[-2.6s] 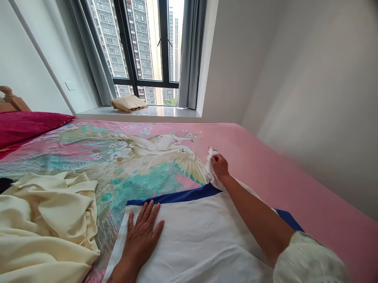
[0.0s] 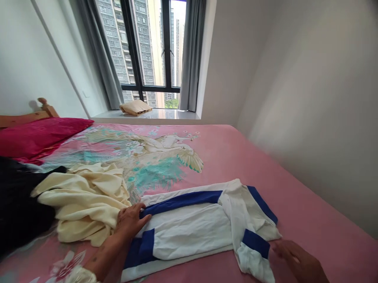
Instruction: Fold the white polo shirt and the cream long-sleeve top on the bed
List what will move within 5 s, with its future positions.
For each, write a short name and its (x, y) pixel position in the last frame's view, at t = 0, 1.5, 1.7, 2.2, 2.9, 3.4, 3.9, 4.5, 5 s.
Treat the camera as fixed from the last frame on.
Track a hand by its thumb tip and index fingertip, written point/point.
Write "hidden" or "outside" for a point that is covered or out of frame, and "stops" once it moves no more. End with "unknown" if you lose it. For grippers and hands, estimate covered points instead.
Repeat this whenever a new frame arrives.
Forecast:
left hand: (147, 214)/(145, 210) (147, 196)/(142, 203) (148, 198)/(143, 203) (146, 198)/(143, 202) (149, 198)/(143, 195) (148, 217)/(152, 208) (144, 219)/(147, 217) (146, 202)/(148, 198) (153, 205)/(155, 203)
right hand: (274, 246)/(274, 251) (241, 186)/(239, 185) (241, 187)/(239, 185) (241, 187)/(239, 185) (241, 187)/(240, 185) (216, 192)/(217, 190) (216, 201)/(210, 201) (195, 207)/(190, 205) (196, 205)/(191, 206)

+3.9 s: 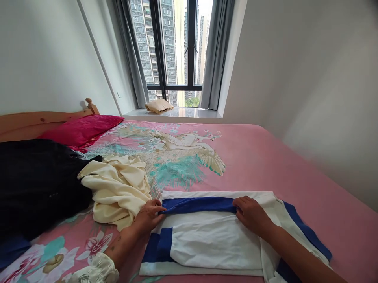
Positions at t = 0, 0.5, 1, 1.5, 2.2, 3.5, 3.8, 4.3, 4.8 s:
white long-sleeve shirt with blue trim: (226, 232) (225, 233) (223, 231) (221, 221) (221, 218) (228, 222) (236, 224) (245, 235) (238, 239)
left hand: (164, 214)/(167, 212) (167, 197)/(169, 193) (173, 201)/(175, 200) (181, 206)/(181, 193) (188, 201)/(187, 189) (219, 211)/(216, 200) outside/(317, 260) outside outside
right hand: (242, 210)/(236, 209) (218, 212)/(211, 208) (218, 210)/(212, 210) (247, 197)/(242, 195) (267, 186)/(268, 192) (302, 211)/(291, 206) outside/(342, 270) outside/(349, 282) (317, 281)/outside

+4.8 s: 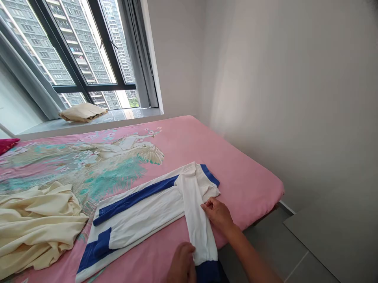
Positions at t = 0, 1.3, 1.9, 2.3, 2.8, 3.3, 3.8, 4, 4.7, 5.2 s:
left hand: (191, 257)/(193, 251) (198, 230)/(193, 238) (181, 199)/(183, 195) (180, 202)/(184, 193) (180, 202)/(184, 193) (180, 202)/(183, 193) (183, 201)/(183, 192) (186, 201)/(183, 191) (187, 200)/(184, 190) (210, 236)/(213, 219)
right hand: (203, 205)/(206, 208) (212, 203)/(213, 207) (201, 182)/(202, 186) (192, 173)/(197, 176) (193, 170)/(192, 168) (191, 186)/(186, 180) (213, 203)/(205, 194) (204, 216)/(196, 204) (231, 254)/(228, 254) (232, 241)/(230, 247)

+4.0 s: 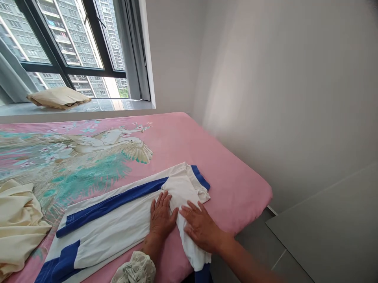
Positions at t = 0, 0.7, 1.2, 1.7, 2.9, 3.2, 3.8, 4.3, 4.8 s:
white long-sleeve shirt with blue trim: (139, 215) (141, 217) (145, 218) (144, 218) (143, 214) (144, 214) (147, 212) stops
left hand: (175, 208)/(172, 197) (176, 207)/(173, 195) (199, 249)/(203, 230) (201, 254)/(206, 233) unknown
right hand: (194, 226)/(185, 212) (221, 273)/(218, 270) (223, 256)/(220, 262) (227, 237)/(226, 246) (194, 175)/(190, 172) (185, 170)/(181, 170) (183, 175)/(180, 175) (183, 174)/(180, 172) (164, 203)/(158, 198)

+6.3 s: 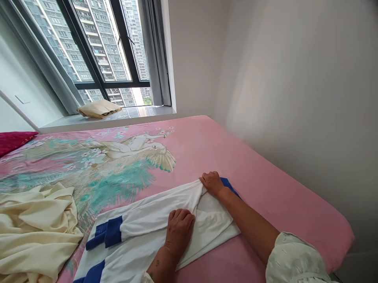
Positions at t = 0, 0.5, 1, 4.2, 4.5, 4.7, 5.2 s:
white long-sleeve shirt with blue trim: (165, 230) (168, 226) (171, 231) (184, 229) (185, 229) stops
left hand: (192, 217)/(194, 221) (175, 217)/(173, 204) (158, 226)/(149, 210) (140, 218)/(143, 208) (146, 224)/(147, 210) (158, 230)/(156, 213) (158, 228)/(149, 210)
right hand: (200, 179)/(203, 182) (190, 207)/(192, 200) (188, 207)/(193, 193) unknown

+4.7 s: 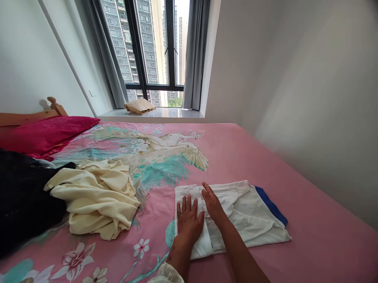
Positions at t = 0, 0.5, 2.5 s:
white long-sleeve shirt with blue trim: (227, 218) (227, 219) (217, 278)
left hand: (200, 212)/(197, 198) (200, 211)/(194, 194) (157, 254)/(159, 251)
right hand: (199, 191)/(197, 184) (172, 200)/(174, 191) outside

